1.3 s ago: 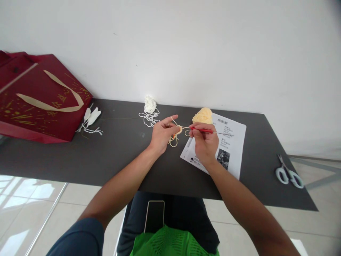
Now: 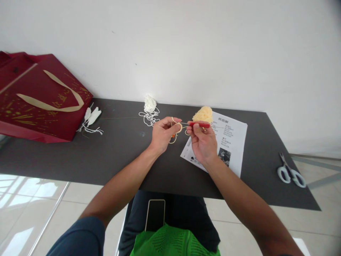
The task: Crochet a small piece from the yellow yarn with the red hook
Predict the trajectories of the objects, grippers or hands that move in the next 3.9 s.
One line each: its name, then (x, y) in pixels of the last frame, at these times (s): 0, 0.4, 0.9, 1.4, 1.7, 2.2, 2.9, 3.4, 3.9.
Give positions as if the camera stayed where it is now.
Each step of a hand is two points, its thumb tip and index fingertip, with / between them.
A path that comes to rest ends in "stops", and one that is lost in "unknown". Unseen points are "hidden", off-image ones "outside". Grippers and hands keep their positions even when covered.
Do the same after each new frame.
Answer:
red crochet hook: (200, 124) (199, 125) (196, 133) (193, 135) (199, 125) (204, 126) stops
left hand: (182, 125)/(180, 121) (183, 126)/(178, 111) (183, 125)/(178, 111) (180, 122)/(177, 112) (181, 125)/(178, 112) (181, 127)/(178, 113) (178, 130)/(181, 120) (177, 130)/(180, 120) (176, 130)/(180, 123)
right hand: (194, 124)/(194, 123) (193, 124)/(194, 123) (188, 130)/(188, 125) (184, 134)/(184, 128) (192, 125)/(192, 123) (197, 124)/(199, 124) stops

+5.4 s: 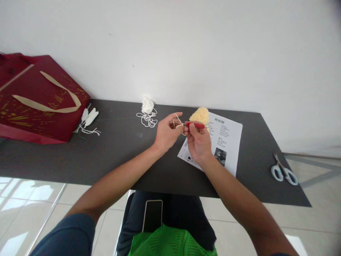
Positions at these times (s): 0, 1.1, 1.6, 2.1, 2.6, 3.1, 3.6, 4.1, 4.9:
red crochet hook: (196, 124) (197, 126) (200, 129) (196, 132) (189, 138) (188, 137) (195, 127) (198, 127) (194, 125)
small yellow crochet piece: (181, 127) (175, 129) (174, 129) (173, 129) (172, 125) (175, 126) stops
left hand: (184, 127)/(183, 114) (178, 129)/(175, 115) (177, 128)/(174, 115) (175, 126)/(173, 115) (173, 122)/(167, 113) (176, 123)/(172, 113) (179, 127)/(175, 114) (173, 126)/(175, 115) (178, 125)/(177, 117)
right hand: (190, 123)/(191, 124) (191, 124)/(193, 125) (191, 127)/(196, 127) (187, 130)/(191, 128) (179, 136)/(180, 132) (180, 135)/(180, 131) (187, 126)/(190, 125) (190, 125)/(192, 125) (191, 124)/(191, 124)

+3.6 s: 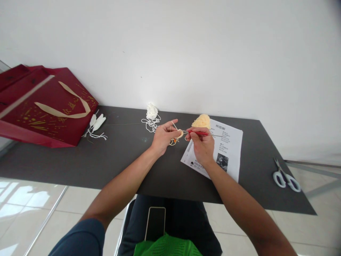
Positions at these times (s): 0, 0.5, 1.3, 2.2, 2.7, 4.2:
red crochet hook: (198, 133) (200, 133) (197, 131) (192, 144) (191, 144) (202, 130)
right hand: (191, 132)/(193, 131) (193, 131)/(195, 131) (194, 130)/(194, 130) (183, 140)/(183, 135) (182, 140)/(183, 134) (195, 130)/(198, 131)

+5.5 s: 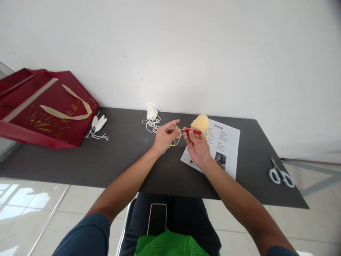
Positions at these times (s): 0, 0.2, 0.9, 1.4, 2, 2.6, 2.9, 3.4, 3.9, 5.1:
red crochet hook: (193, 131) (192, 132) (198, 133) (196, 136) (191, 140) (189, 143) (193, 134) (197, 136) (200, 131) (191, 142)
left hand: (181, 132)/(180, 120) (180, 131)/(177, 117) (178, 131)/(177, 120) (177, 130)/(174, 121) (174, 128)/(172, 121) (179, 129)/(174, 120) (179, 129)/(176, 119) (178, 132)/(174, 119) (179, 133)/(177, 121) (180, 129)/(175, 117)
right hand: (190, 130)/(190, 130) (188, 130)/(189, 129) (192, 131)/(194, 132) (190, 134)/(191, 133) (184, 138)/(184, 135) (182, 140)/(181, 136) (187, 134)/(188, 131) (189, 135)/(190, 134) (193, 131)/(196, 131) (184, 139)/(183, 134)

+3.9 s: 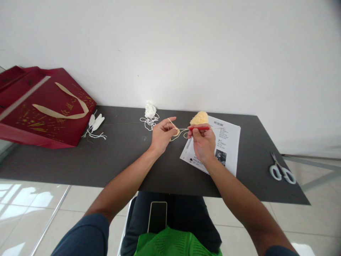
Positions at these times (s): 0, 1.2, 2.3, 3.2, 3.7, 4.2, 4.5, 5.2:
red crochet hook: (200, 129) (190, 139) (198, 128) (200, 128) (201, 128) (194, 128) (191, 129) (199, 131)
left hand: (178, 130)/(176, 118) (179, 127)/(174, 114) (182, 130)/(178, 117) (177, 133)/(179, 120) (176, 134)/(180, 125) (181, 131)/(181, 123) (180, 130)/(176, 115) (177, 129)/(174, 117)
right hand: (193, 128)/(196, 128) (183, 137)/(182, 132) (192, 127)/(193, 127) (194, 128)/(197, 128) (194, 129)/(198, 129) (191, 127)/(191, 127) (188, 129)/(188, 127) (192, 130)/(195, 129)

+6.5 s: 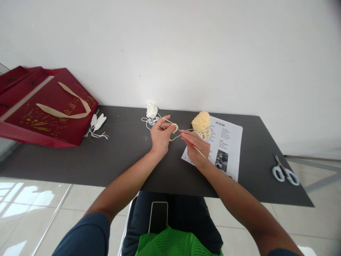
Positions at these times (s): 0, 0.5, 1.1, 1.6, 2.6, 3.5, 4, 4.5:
red crochet hook: (190, 142) (193, 136) (197, 134) (202, 129) (197, 129) (190, 141) (196, 128) (201, 129)
left hand: (176, 125)/(171, 117) (180, 127)/(176, 117) (180, 130)/(175, 119) (179, 131)/(178, 117) (182, 129)/(177, 114) (180, 125)/(176, 116) stops
right hand: (183, 140)/(181, 135) (187, 135)/(186, 131) (192, 134)/(191, 134) (195, 128)/(198, 128) (192, 127)/(192, 127) (183, 140)/(183, 134) (191, 129)/(189, 126) (194, 129)/(195, 128)

